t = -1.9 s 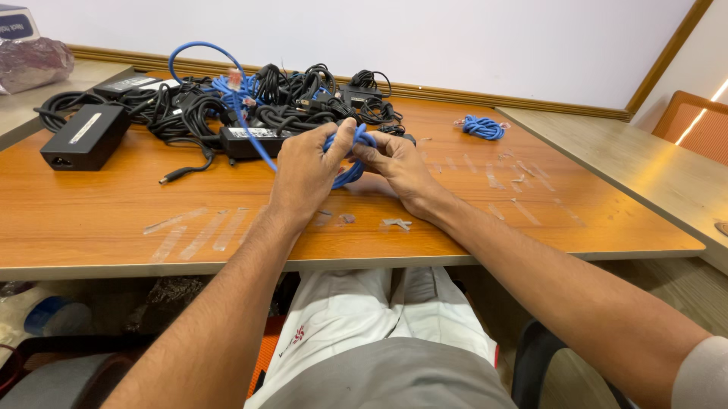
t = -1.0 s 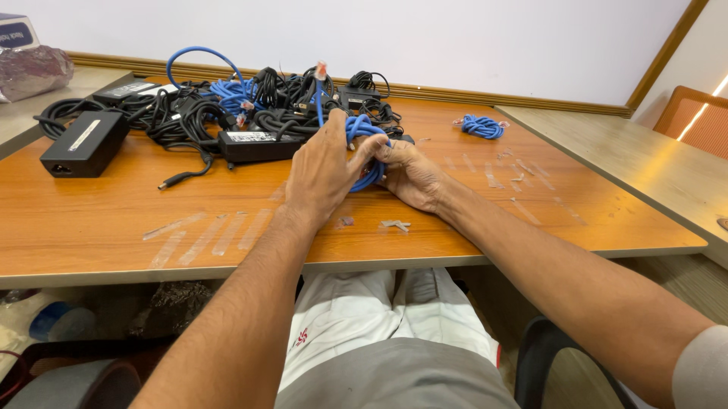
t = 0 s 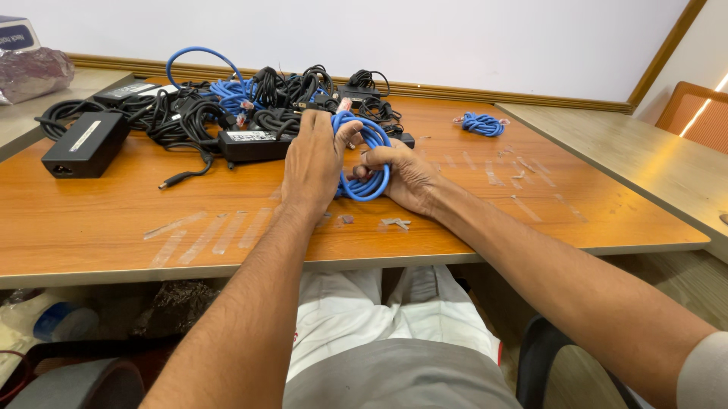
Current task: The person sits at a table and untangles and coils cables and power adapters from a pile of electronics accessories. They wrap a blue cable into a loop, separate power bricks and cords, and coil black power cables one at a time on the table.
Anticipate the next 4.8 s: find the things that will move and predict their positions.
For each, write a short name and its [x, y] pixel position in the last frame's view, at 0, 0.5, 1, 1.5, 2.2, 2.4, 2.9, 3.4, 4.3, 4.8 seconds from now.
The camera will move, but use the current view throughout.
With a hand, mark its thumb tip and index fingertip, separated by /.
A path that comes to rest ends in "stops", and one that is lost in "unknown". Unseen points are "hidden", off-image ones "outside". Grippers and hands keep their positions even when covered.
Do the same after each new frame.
blue ethernet cable: [366, 161] [333, 129] [318, 121] [355, 129] [352, 145] [359, 150] [351, 168] [367, 166] [365, 140] [359, 145]
left hand: [358, 121]/[334, 125] [319, 103]/[296, 115] [293, 99]/[285, 114] [331, 127]/[316, 123] [346, 125]/[326, 127] [353, 127]/[332, 131] [339, 121]/[339, 134] [364, 131]/[345, 143] [368, 137]/[349, 145] [389, 163]/[382, 159]
right hand: [366, 158]/[357, 144] [356, 148]/[352, 156] [417, 112]/[392, 105] [415, 126]/[416, 82] [357, 142]/[368, 137] [366, 135]/[376, 130] [355, 154]/[361, 149] [377, 115]/[383, 115] [383, 118]/[380, 101] [396, 123]/[387, 113]

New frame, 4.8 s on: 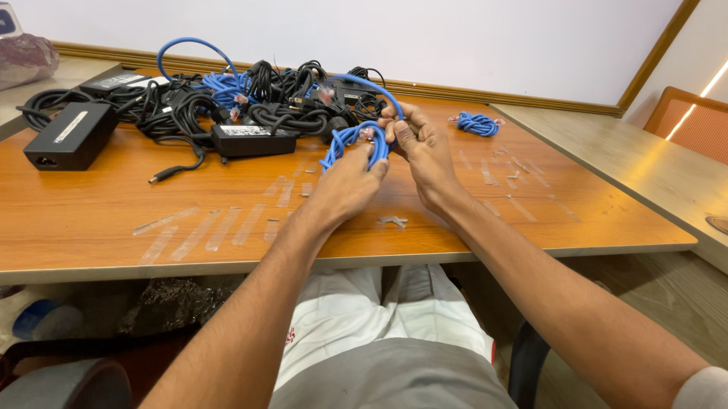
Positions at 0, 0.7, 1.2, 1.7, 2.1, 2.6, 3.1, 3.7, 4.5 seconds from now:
blue ethernet cable: [355, 142] [365, 162] [385, 162] [384, 163] [376, 155] [378, 157] [386, 152] [367, 132] [371, 121]
left hand: [386, 161]/[378, 157] [396, 197]/[371, 177] [399, 171]/[377, 184] [374, 139]/[372, 158] [361, 126]/[357, 162] [359, 120]/[354, 161] [376, 122]/[364, 154] [379, 129]/[350, 141] [370, 123]/[353, 106]
right hand: [394, 120]/[384, 111] [393, 157]/[384, 158] [393, 142]/[385, 135] [381, 175]/[366, 155] [361, 167]/[363, 164] [375, 176]/[385, 168] [374, 163]/[399, 136] [396, 134]/[403, 148] [393, 139]/[392, 112]

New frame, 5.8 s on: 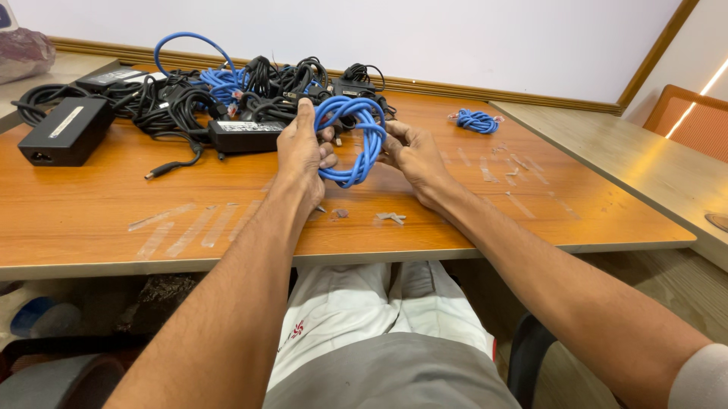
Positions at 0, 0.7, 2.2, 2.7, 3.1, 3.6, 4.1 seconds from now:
blue ethernet cable: [350, 141] [352, 130] [398, 167] [447, 138] [448, 122] stops
left hand: [304, 99]/[326, 122] [309, 105]/[333, 117] [376, 138]/[360, 150] [370, 133]/[367, 138] [368, 137]/[366, 140] [354, 135]/[363, 140] [256, 150]/[218, 111]
right hand: [379, 135]/[368, 134] [369, 142]/[358, 143] [407, 183]/[405, 166] [444, 159]/[452, 143] [462, 149]/[471, 140] [449, 149]/[449, 145] [411, 148]/[412, 148]

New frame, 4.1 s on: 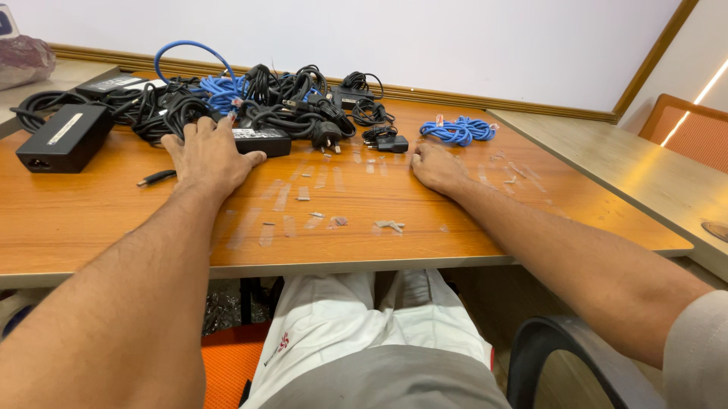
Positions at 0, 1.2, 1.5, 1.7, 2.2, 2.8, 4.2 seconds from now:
black power adapter with white label and cord: [262, 141] [367, 178] [394, 164] [403, 161] [361, 151] [352, 147] [340, 148]
left hand: [264, 160]/[228, 123] [322, 139]/[303, 140] [343, 180]/[319, 163] [350, 188]/[344, 171] [334, 175]/[350, 163] [346, 153]/[346, 144] [348, 164]/[337, 144]
right hand: [415, 158]/[416, 157] [375, 199]/[362, 164] [404, 179]/[396, 149] [425, 172]/[407, 139] [384, 148]/[363, 147] [365, 156]/[357, 139] [349, 160]/[343, 138]

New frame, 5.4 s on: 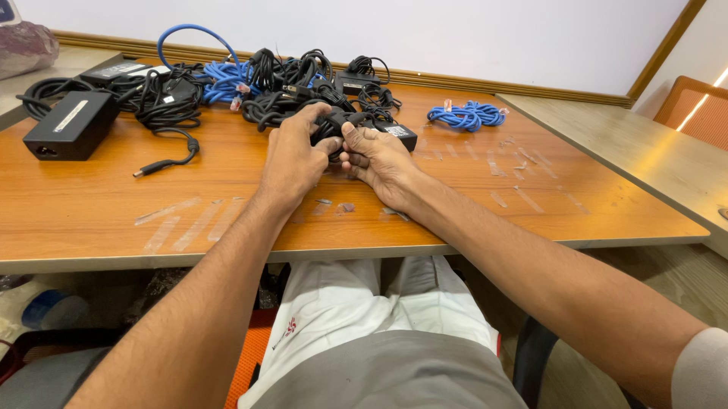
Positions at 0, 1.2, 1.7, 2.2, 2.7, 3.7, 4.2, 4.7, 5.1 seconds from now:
black power adapter with white label and cord: [391, 135] [365, 139] [393, 138] [340, 126] [398, 137] [376, 137] [350, 144] [349, 137] [345, 137]
left hand: [336, 140]/[331, 113] [351, 151]/[364, 114] [333, 149]/[328, 139] [338, 152]/[337, 141] [326, 151]/[323, 132] [312, 124]/[319, 135] [262, 101]/[280, 106] [218, 111]/[232, 105] [283, 94]/[207, 83]
right hand: [347, 124]/[349, 140] [374, 105]/[364, 110] [348, 155]/[341, 146] [343, 141]/[344, 141] [346, 123]/[352, 153] [356, 147]/[364, 172] [339, 157]/[352, 139] [353, 164]/[391, 94] [367, 156]/[378, 114]

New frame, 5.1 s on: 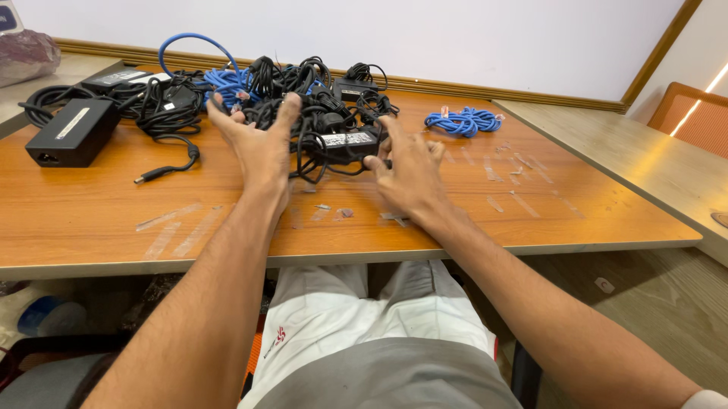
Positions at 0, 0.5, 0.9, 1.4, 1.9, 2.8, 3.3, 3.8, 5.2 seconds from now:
black power adapter with white label and cord: [345, 144] [338, 146] [335, 146] [337, 154] [328, 155] [327, 146] [304, 148] [363, 161] [385, 150]
left hand: [284, 102]/[209, 92] [237, 123]/[224, 104] [274, 110]/[264, 108] [276, 95]/[268, 112] [328, 140]/[288, 106] [354, 175]/[347, 171] [335, 164]/[324, 168] [359, 109]/[377, 107] [365, 63]/[372, 70]
right hand: [367, 163]/[377, 122] [544, 129]/[527, 128] [504, 118]/[547, 81] [429, 161]/[403, 162] [515, 159]/[514, 137] [370, 179]/[370, 176] [410, 154]/[395, 139] [367, 150]/[363, 152] [394, 129]/[406, 142]

